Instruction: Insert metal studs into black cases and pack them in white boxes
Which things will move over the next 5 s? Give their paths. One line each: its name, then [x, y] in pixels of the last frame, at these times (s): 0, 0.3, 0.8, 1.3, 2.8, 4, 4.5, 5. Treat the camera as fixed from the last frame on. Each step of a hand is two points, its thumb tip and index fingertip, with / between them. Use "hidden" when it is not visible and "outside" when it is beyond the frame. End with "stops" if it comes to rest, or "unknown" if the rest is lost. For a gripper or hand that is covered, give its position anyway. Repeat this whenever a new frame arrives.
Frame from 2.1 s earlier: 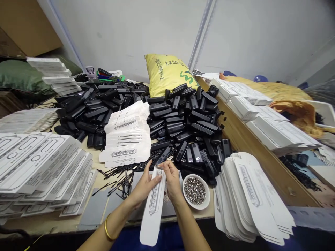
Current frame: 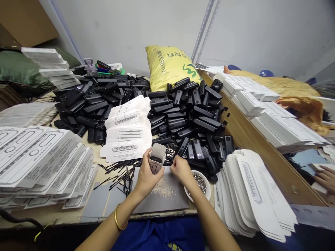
white printed box: [157, 160] [158, 159] [152, 160] [152, 167] hidden hidden hidden hidden
black plastic case: [162, 141] [162, 141] [162, 141] [162, 141] [162, 141] [158, 144] [159, 164] [155, 165]
small metal stud: hidden hidden hidden hidden hidden [177, 167] [175, 166] [170, 171]
left hand: [163, 166]/[152, 149] [164, 168]/[153, 150] [161, 167]/[152, 149] [159, 173]/[152, 158] [145, 158]/[150, 154] [161, 137]/[157, 135] [150, 155]/[154, 153] [148, 155]/[148, 155]
right hand: [175, 165]/[173, 163] [170, 154]/[168, 148] [153, 163]/[151, 162] [158, 172]/[152, 164] [179, 157]/[175, 159] [179, 166]/[179, 167] [178, 169]/[177, 169] [170, 173]/[171, 175]

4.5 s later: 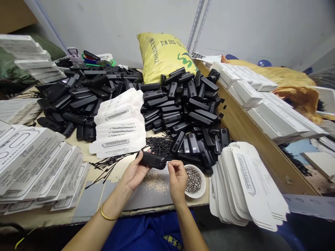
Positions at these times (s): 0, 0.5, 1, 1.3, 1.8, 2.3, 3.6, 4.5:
white printed box: [116, 144] [116, 144] [116, 144] [117, 145] [121, 171] [143, 189] [129, 164] [138, 159]
black plastic case: [152, 160] [147, 163] [158, 156] [155, 149] hidden hidden [157, 144] [142, 161]
small metal stud: [168, 162] [163, 168] hidden hidden hidden hidden hidden hidden
left hand: [143, 152]/[146, 150] [140, 153]/[139, 152] [160, 151]/[157, 142] [117, 150]/[119, 139] [135, 154]/[148, 159] [152, 167]/[149, 149] [134, 167]/[129, 151] [147, 164]/[139, 147]
right hand: [171, 165]/[170, 165] [163, 169]/[164, 171] [172, 156]/[171, 157] [132, 154]/[133, 151] [149, 143]/[156, 143] [153, 155]/[150, 160] [162, 150]/[161, 144] [159, 158]/[158, 160]

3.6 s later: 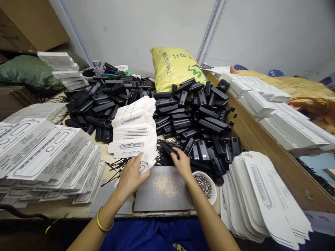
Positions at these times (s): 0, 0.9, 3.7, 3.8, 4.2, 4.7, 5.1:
white printed box: [145, 165] [156, 159] hidden hidden hidden hidden hidden
black plastic case: [169, 148] [155, 163] hidden hidden hidden hidden hidden
black plastic case: [188, 147] [188, 147] [188, 147] [188, 147] [192, 143] [163, 156] [157, 163]
small metal stud: hidden hidden hidden hidden [201, 175] [181, 173] [172, 169]
left hand: [147, 168]/[143, 153] [160, 166]/[153, 149] unknown
right hand: [173, 154]/[172, 148] [169, 162]/[168, 164] [200, 177]/[198, 178] [198, 179]/[196, 181] [202, 176]/[200, 178] [183, 171]/[183, 172] [175, 171]/[172, 172]

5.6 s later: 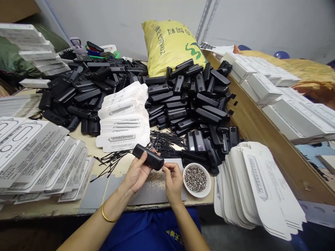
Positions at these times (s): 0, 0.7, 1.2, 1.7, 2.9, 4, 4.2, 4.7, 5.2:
white printed box: [122, 139] [122, 139] [130, 143] [146, 175] [145, 194] [131, 170] [139, 161] [143, 155] [156, 152]
black plastic case: [148, 157] hidden hidden hidden [169, 151] [169, 151] [167, 149] [147, 148] [152, 155]
left hand: [148, 151]/[148, 149] [147, 153]/[147, 148] [134, 144]/[134, 140] [153, 160]/[151, 143] [159, 170]/[151, 148] [139, 180]/[133, 158] [139, 169]/[133, 150] [145, 161]/[140, 143] [160, 160]/[151, 140]
right hand: [165, 168]/[164, 167] [150, 147]/[149, 149] [146, 141]/[148, 142] [158, 147]/[158, 146] [162, 152]/[158, 156] [155, 168]/[149, 165] [167, 157]/[159, 155] [162, 142]/[163, 147] [174, 142]/[176, 138]

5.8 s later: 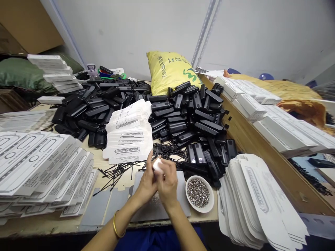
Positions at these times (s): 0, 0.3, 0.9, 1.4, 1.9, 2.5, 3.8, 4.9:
white printed box: [158, 167] [158, 167] [26, 128] hidden hidden hidden hidden hidden
black plastic case: hidden hidden hidden hidden hidden [165, 138] [156, 165] [164, 176]
small metal stud: hidden hidden hidden hidden hidden [199, 181] [171, 172] hidden
left hand: [163, 175]/[155, 154] [162, 175]/[153, 154] [42, 136]/[17, 117] [162, 141]/[164, 136] [173, 133]/[174, 125] [164, 146]/[164, 137] [156, 162]/[158, 162] unknown
right hand: [160, 167]/[158, 163] [159, 172]/[155, 168] [191, 170]/[191, 158] [196, 189]/[195, 192] [195, 189]/[194, 192] [197, 183]/[198, 185] [174, 174]/[171, 175] [163, 163]/[162, 165]

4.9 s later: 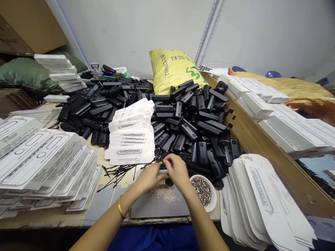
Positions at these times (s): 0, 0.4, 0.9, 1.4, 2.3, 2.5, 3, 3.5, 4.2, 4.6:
white printed box: [129, 153] [134, 153] [154, 191] [159, 200] [165, 206] [158, 210] [149, 172] [153, 163] [163, 165] [161, 168]
black plastic case: [166, 174] [174, 167] [174, 167] [174, 167] [174, 167] [174, 167] [180, 158] [153, 164] hidden hidden
right hand: [165, 161]/[165, 164] [149, 159]/[149, 158] [172, 159]/[175, 158] [169, 162]/[169, 161] [169, 165]/[166, 165] [156, 170]/[151, 176] [177, 161]/[176, 155] [169, 156]/[169, 158] [169, 160]/[169, 149] [165, 161]/[164, 161]

